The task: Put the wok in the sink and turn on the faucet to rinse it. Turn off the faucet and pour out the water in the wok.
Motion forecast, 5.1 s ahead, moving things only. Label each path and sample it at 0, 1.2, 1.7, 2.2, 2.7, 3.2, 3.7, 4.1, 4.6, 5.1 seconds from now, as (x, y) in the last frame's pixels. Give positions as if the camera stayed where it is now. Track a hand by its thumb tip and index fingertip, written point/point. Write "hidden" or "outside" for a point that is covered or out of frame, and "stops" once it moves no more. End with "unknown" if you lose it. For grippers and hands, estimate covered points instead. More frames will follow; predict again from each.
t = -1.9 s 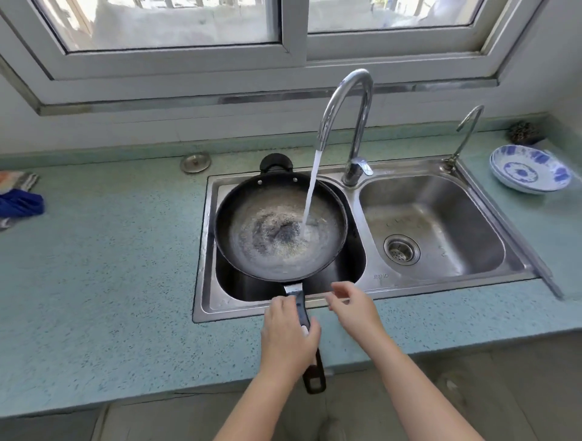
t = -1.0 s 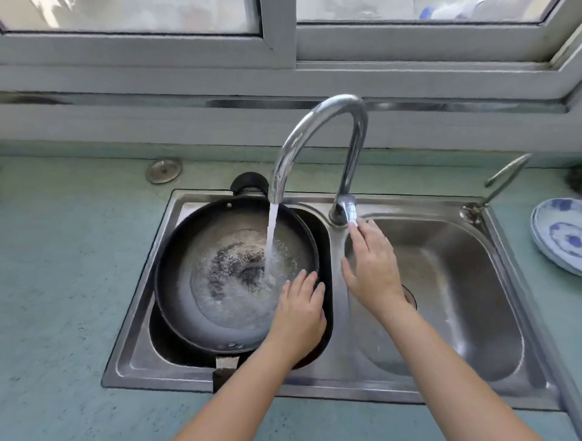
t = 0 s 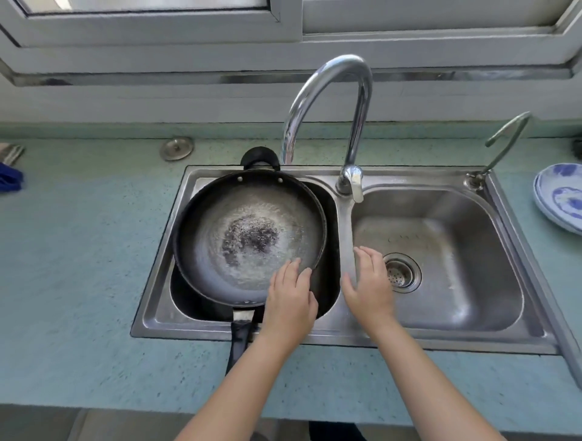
black wok with long handle: (250, 238) (240, 243) (234, 242) (225, 227) (221, 205) (219, 193) (210, 191) (206, 204) (236, 236) (257, 238)
left hand: (303, 304)/(304, 279) (238, 399)/(224, 382) (230, 399)/(219, 373) (213, 384)/(201, 342) (170, 372)/(163, 316) (141, 353)/(149, 296) (138, 344)/(144, 291) (168, 363)/(158, 308) (221, 388)/(227, 367) (265, 377)/(262, 357)
right hand: (345, 274)/(355, 251) (217, 372)/(215, 376) (214, 363)/(210, 370) (202, 355)/(182, 368) (187, 336)/(163, 342) (165, 329)/(146, 315) (145, 330)/(135, 311) (178, 324)/(161, 334) (203, 351)/(196, 371) (244, 362)/(244, 369)

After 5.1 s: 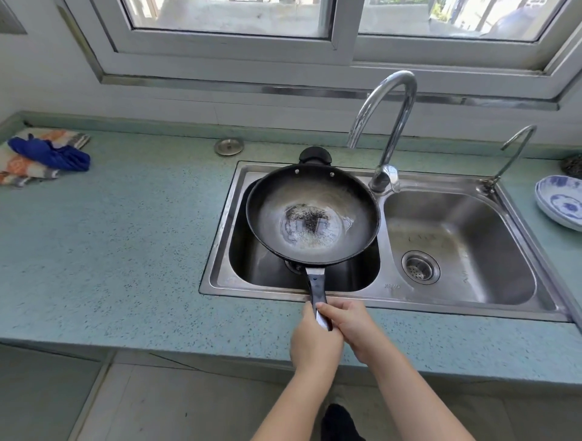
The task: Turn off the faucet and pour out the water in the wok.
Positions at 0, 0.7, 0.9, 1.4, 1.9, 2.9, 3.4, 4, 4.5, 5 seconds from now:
black wok with long handle: (313, 215) (316, 202) (313, 202) (303, 204) (301, 207) (290, 210) (290, 217) (296, 228) (289, 222) (215, 212)
left hand: (333, 319)/(327, 306) (328, 331)/(329, 316) (323, 333)/(325, 316) (313, 343)/(315, 325) (308, 345)/(315, 338) (307, 352)/(305, 344) (301, 347)/(297, 344) (306, 349)/(303, 345) (311, 351)/(306, 349) (281, 344)/(274, 339)
right hand: (315, 306)/(311, 316) (315, 283)/(307, 292) (311, 282)/(295, 283) (300, 291)/(289, 293) (300, 300)/(294, 307) (290, 302)/(287, 309) (290, 300)/(277, 312) (292, 301)/(278, 313) (277, 312)/(278, 318) (233, 320)/(238, 325)

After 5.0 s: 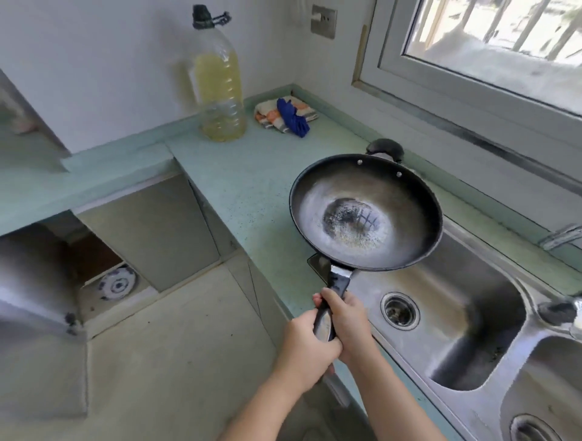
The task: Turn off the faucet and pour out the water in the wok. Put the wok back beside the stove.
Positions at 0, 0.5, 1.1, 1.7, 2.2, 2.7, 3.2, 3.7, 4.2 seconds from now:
black wok with long handle: (366, 213) (195, 203) outside outside outside outside outside outside outside
left hand: (337, 340)/(335, 332) (211, 345)/(206, 339) outside outside outside outside outside outside outside
right hand: (318, 294)/(320, 299) (186, 304)/(184, 312) outside outside outside outside outside outside outside

